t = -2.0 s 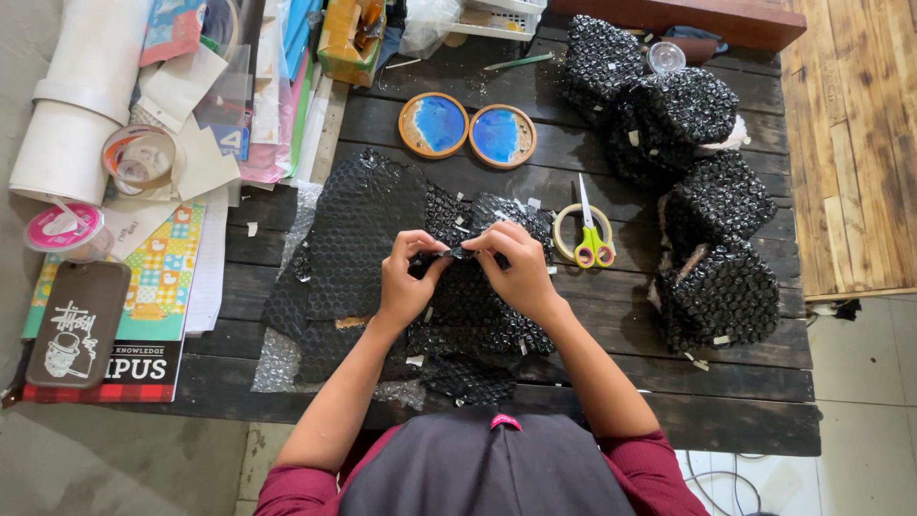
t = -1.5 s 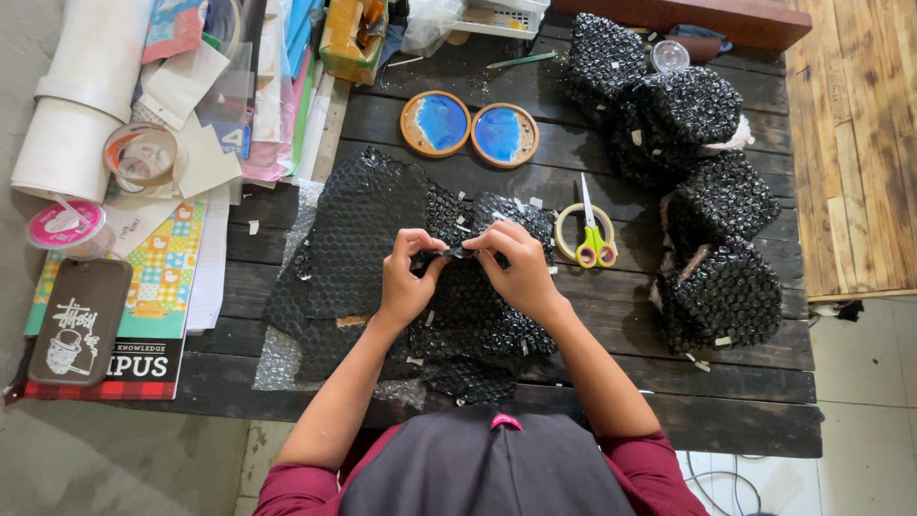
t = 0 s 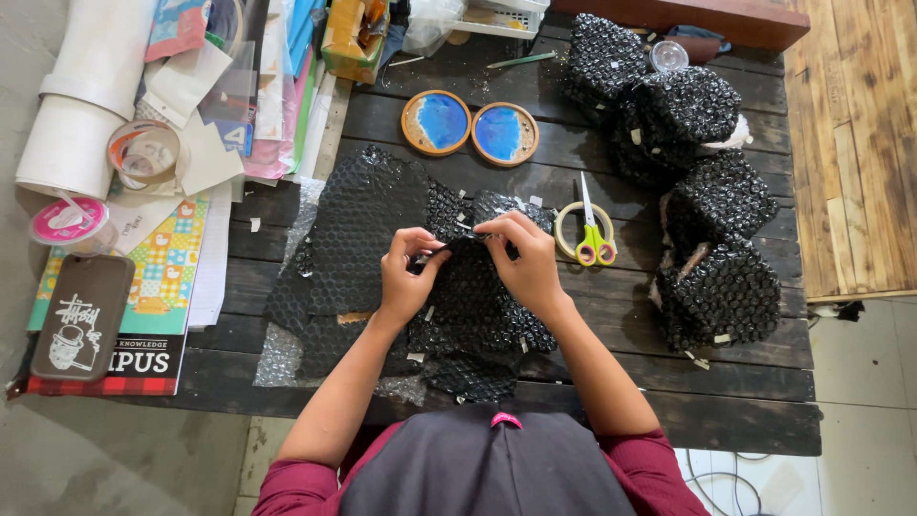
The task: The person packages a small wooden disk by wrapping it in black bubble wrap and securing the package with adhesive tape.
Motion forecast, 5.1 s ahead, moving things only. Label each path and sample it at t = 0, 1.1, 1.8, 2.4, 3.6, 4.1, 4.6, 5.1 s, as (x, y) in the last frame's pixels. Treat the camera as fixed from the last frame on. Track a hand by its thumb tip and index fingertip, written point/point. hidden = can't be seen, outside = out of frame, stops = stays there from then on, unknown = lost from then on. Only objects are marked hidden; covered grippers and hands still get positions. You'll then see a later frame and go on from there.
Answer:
left hand: (449, 250)/(429, 240) (466, 265)/(441, 238) (455, 261)/(440, 237) (452, 253)/(438, 238) (448, 257)/(429, 253) (449, 255)/(431, 253) (463, 261)/(459, 250) (460, 264)/(460, 254)
right hand: (485, 232)/(473, 229) (483, 237)/(472, 233) (481, 238)/(473, 230) (478, 244)/(473, 230) (491, 250)/(473, 245) (492, 247)/(475, 245) (481, 250)/(469, 242) (477, 265)/(471, 253)

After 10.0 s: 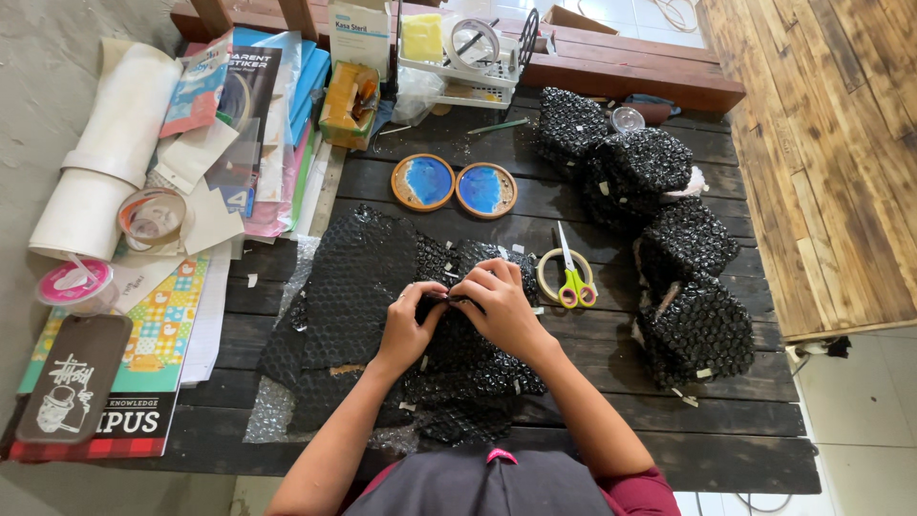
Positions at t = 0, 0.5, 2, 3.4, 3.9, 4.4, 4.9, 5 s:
large black bubble wrap sheet: (466, 333) (466, 334) (466, 331) (467, 333) (453, 304) (317, 288) (145, 319) (124, 294)
narrow black bubble wrap strip: (466, 416) (466, 416) (466, 416) (466, 416) (466, 416) (465, 323) (457, 327) (473, 331)
left hand: (443, 304)/(444, 293) (444, 310)/(434, 301) (448, 313)/(444, 298) (449, 314)/(440, 299) (417, 295)/(409, 282) (229, 283)/(208, 268) (86, 389)/(15, 380) (166, 437)/(144, 391)
right hand: (456, 301)/(456, 296) (454, 299)/(455, 295) (455, 302)/(467, 299) (459, 289)/(470, 287) (478, 308)/(499, 267) (461, 326)/(461, 294) (462, 347)/(470, 341) (480, 359)/(487, 360)

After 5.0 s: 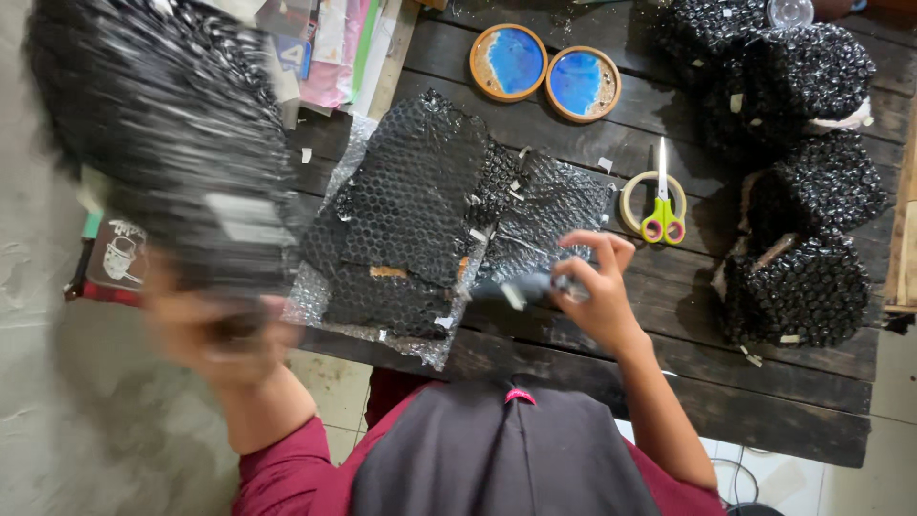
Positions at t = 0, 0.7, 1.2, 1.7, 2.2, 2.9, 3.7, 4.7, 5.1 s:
large black bubble wrap sheet: (179, 151) (409, 200) (400, 195) (365, 191) (356, 190) stops
narrow black bubble wrap strip: (537, 247) (538, 257) (562, 239) (549, 247) (548, 251) (548, 245) (550, 233) stops
black honeycomb bubble wrap sheet: (404, 209) (404, 209) (438, 114) (427, 116) (414, 102) stops
clear bubble wrap sheet: (307, 298) (307, 298) (323, 300) (279, 279) stops
left hand: (233, 318)/(208, 266) (424, 287)/(433, 270) (442, 305)/(443, 241) (427, 307)/(424, 230) (535, 258)/(547, 239) (537, 267)/(540, 249) (522, 256)/(536, 239) (514, 170)/(514, 159) (514, 154)/(510, 147)
right hand: (548, 280)/(557, 283) (580, 301)/(565, 283) (580, 277)/(594, 271) (591, 304)/(578, 282) (588, 242)/(579, 228) (589, 242)/(591, 222) (586, 238)/(585, 221) (533, 194)/(535, 173) (533, 195)/(533, 169)

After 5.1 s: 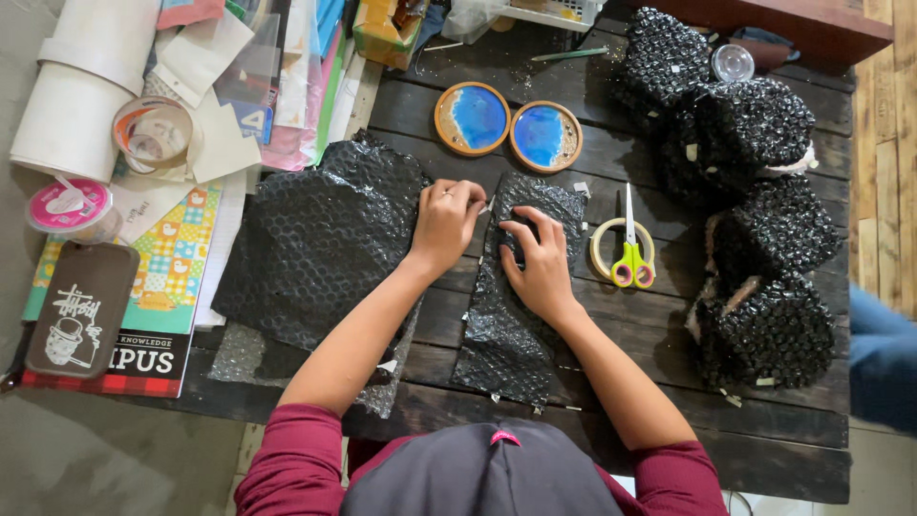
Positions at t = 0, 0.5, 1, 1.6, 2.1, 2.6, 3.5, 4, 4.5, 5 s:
left hand: (483, 206)/(479, 200) (484, 209)/(490, 192) (491, 216)/(495, 197) (486, 209)/(489, 203) (485, 209)/(488, 201) (491, 204)/(490, 205) (494, 206)/(505, 205) (423, 179)/(428, 162) (438, 197)/(432, 167) (292, 195)/(302, 200)
right hand: (504, 248)/(502, 224) (507, 253)/(502, 234) (506, 253)/(504, 232) (506, 253)/(502, 233) (506, 253)/(500, 231) (504, 249)/(501, 229) (530, 232)/(534, 201) (515, 262)/(504, 254) (411, 345)/(411, 304) (580, 281)/(577, 269)

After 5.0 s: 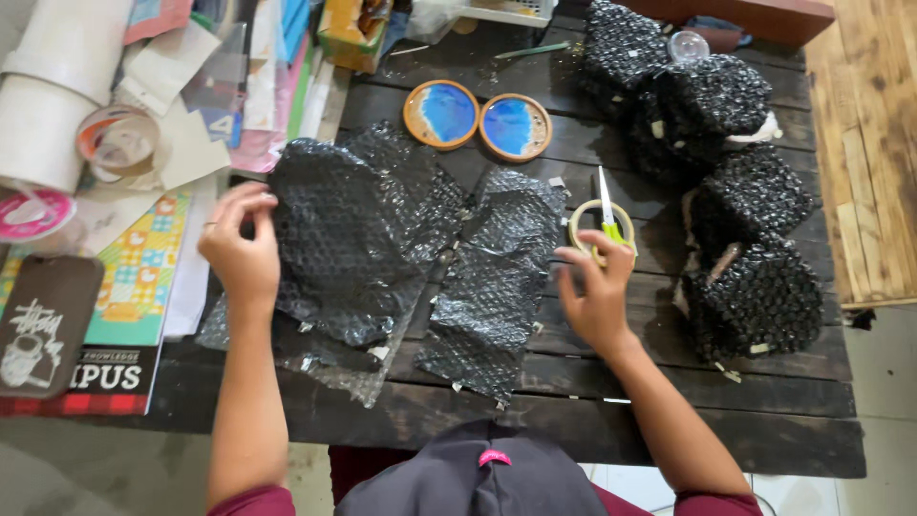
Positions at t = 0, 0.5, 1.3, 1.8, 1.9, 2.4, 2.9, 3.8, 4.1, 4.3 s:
round wooden coaster with blue resin: (514, 128) (514, 128) (513, 133) (495, 215) (493, 251) (481, 286) (472, 283) stops
narrow black bubble wrap strip: (496, 282) (496, 282) (496, 282) (475, 283) (471, 302) (465, 261) stops
left hand: (264, 199)/(274, 203) (412, 243)/(427, 227) (425, 261)/(413, 227) (457, 311)/(454, 268) (453, 310)/(448, 260) (446, 322)/(446, 246) (446, 336)/(446, 245) stops
right hand: (562, 265)/(556, 253) (535, 228)/(533, 226) (523, 167)/(527, 164) (540, 236)/(526, 218) (538, 257)/(528, 249) (525, 267)/(517, 254) (515, 272)/(505, 251) (508, 281)/(505, 253) stops

